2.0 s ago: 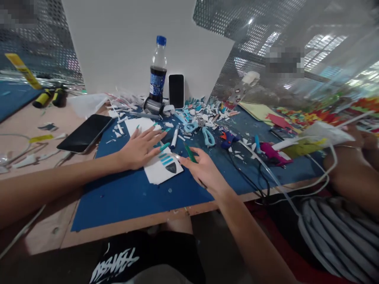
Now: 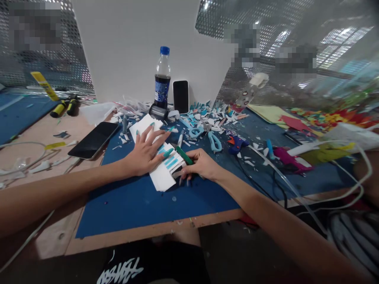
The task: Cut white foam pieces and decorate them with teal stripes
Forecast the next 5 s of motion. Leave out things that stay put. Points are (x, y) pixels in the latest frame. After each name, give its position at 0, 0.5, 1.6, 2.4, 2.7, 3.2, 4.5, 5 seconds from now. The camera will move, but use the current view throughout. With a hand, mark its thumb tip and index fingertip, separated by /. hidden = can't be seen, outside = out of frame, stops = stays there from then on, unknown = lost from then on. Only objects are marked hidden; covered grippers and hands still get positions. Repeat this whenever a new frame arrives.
green utility knife: (184, 156) (184, 153) (186, 153) (193, 161) (205, 160) (173, 132) (181, 141) (181, 140)
small white foam piece with gray patch: (178, 172) (179, 165) (180, 165) (189, 172) (200, 169) (162, 137) (157, 144) (161, 146)
left hand: (166, 153)/(170, 133) (164, 150)/(169, 129) (165, 150)/(168, 131) (165, 150)/(165, 133) (163, 150)/(167, 134) (167, 156)/(160, 139) (146, 131)/(160, 156) (151, 134)/(159, 149)
right hand: (178, 171)/(176, 167) (171, 164)/(175, 162) (175, 166)/(174, 153) (187, 178)/(182, 159) (197, 175)/(193, 156) (163, 131)/(172, 138) (168, 141)/(170, 141) (169, 136)/(173, 144)

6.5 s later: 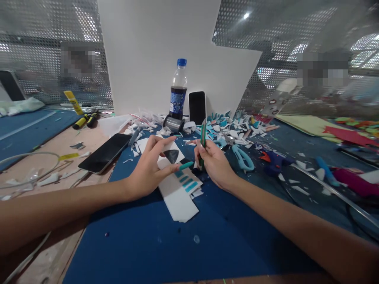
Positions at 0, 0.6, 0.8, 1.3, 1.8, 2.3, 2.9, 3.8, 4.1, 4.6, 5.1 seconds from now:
green utility knife: (203, 139) (202, 146) (200, 144) (202, 146) (195, 162) (195, 163) (195, 163) (192, 168) (192, 170) (192, 170) (192, 173)
small white foam piece with gray patch: (172, 156) (170, 160) (171, 163) (169, 154) (178, 163) (183, 165) (177, 158) (181, 163) (181, 165) (183, 166) (183, 169)
left hand: (179, 161)/(178, 138) (187, 168)/(169, 150) (188, 174)/(166, 157) (176, 155)/(172, 153) (180, 168)/(186, 149) (183, 173)/(189, 152) (178, 162)/(183, 146) (182, 170)/(190, 150) (183, 172)/(192, 153) (182, 173)/(192, 154) (180, 173)/(193, 158)
right hand: (197, 143)/(195, 146) (192, 154)/(193, 149) (196, 150)/(193, 153) (199, 149)/(205, 166) (197, 163)/(195, 173) (195, 166)/(190, 171) (199, 162)/(199, 170) (198, 167)/(193, 169) (197, 169)/(191, 171) (198, 171)/(193, 173) (197, 172)/(194, 175)

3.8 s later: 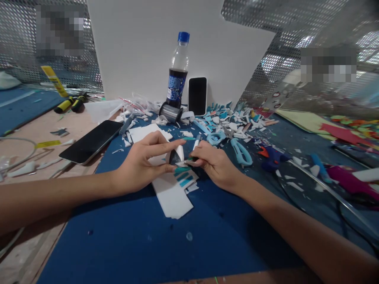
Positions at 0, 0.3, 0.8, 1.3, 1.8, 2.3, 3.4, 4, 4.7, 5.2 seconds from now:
green utility knife: (189, 161) (189, 163) (189, 164) (188, 167) (188, 169) (192, 164) (189, 164) (191, 144) (195, 152) (194, 152)
small white foam piece with gray patch: (177, 155) (178, 158) (179, 159) (179, 162) (179, 165) (179, 164) (180, 164) (171, 141) (168, 138) (173, 140)
left hand: (178, 163)/(188, 141) (179, 165)/(190, 144) (178, 167)/(190, 146) (176, 166)/(191, 150) (172, 164)/(191, 157) (178, 169)/(193, 152) (172, 162)/(189, 152) (175, 151)/(177, 138) (172, 148)/(177, 136) (174, 153)/(179, 135)
right hand: (196, 160)/(190, 162) (195, 163)/(188, 164) (196, 165)/(190, 167) (195, 166)/(191, 169) (193, 169)/(183, 169) (199, 169)/(192, 166) (195, 165)/(189, 166) (198, 150)/(186, 144) (200, 153)/(202, 170) (200, 158)/(208, 170)

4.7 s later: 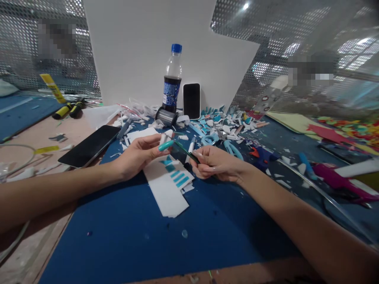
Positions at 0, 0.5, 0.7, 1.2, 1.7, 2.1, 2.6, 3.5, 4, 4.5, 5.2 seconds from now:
green utility knife: (188, 154) (188, 154) (193, 163) (189, 167) (188, 164) (188, 160) (187, 160) (185, 162) (185, 159) (183, 154) (184, 158)
small white foam piece with gray patch: (163, 141) (167, 143) (175, 162) (175, 174) (174, 163) (173, 155) (169, 156) (170, 162) (168, 155) (166, 147) (166, 149)
left hand: (167, 150)/(172, 139) (169, 155)/(173, 139) (171, 175)/(181, 150) (171, 181)/(188, 162) (171, 174)/(184, 149) (173, 174)/(179, 138) (172, 169)/(178, 147) (172, 174)/(179, 153) (171, 169)/(178, 145) (173, 159)/(175, 144) (172, 162)/(177, 152)
right hand: (193, 155)/(195, 170) (192, 159)/(201, 170) (187, 164)/(193, 168) (186, 170)/(188, 173) (186, 162)/(188, 168) (187, 162)/(187, 162) (187, 159)/(189, 163) (184, 161)/(188, 166) (183, 158)/(189, 169) (185, 152)/(196, 170) (187, 156)/(197, 170)

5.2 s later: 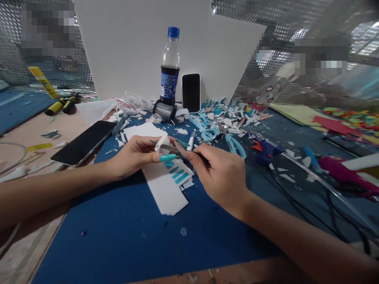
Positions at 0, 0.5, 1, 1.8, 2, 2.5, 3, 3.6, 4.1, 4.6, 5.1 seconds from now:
green utility knife: (182, 153) (180, 150) (181, 152) (180, 152) (177, 152) (176, 154) (182, 147) (203, 138) (187, 152) (183, 157) (183, 157)
small white foam piece with gray patch: (162, 144) (160, 143) (163, 146) (163, 146) (165, 149) (169, 157) (176, 172) (167, 154) (166, 151) (166, 153) (165, 154)
left hand: (169, 158)/(175, 147) (166, 155)/(170, 143) (172, 159)/(174, 152) (172, 158)/(177, 148) (174, 164)/(180, 155) (174, 168)/(182, 153) (175, 179)/(188, 163) (172, 160)/(175, 141) (170, 161)/(172, 140) (170, 167)/(175, 144) (169, 167)/(169, 144)
right hand: (185, 151)/(197, 166) (185, 151)/(200, 164) (186, 151)/(201, 167) (186, 151)/(196, 166) (185, 152)/(194, 167) (183, 153)/(193, 167) (186, 149)/(192, 164) (188, 137)/(210, 148) (190, 154)/(195, 160) (185, 158)/(186, 161) (184, 156)/(186, 163)

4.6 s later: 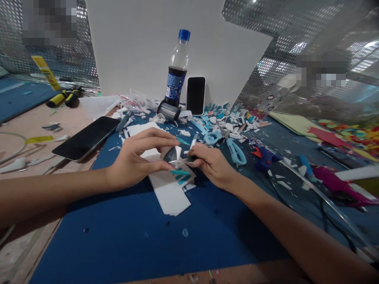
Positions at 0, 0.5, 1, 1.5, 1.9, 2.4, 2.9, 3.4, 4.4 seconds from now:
left hand: (177, 169)/(183, 146) (175, 168)/(177, 146) (176, 170)/(175, 153) (174, 170)/(175, 156) (174, 172)/(179, 154) (176, 169)/(182, 143) (176, 168)/(179, 141) (176, 169)/(178, 145) (176, 168)/(177, 146)

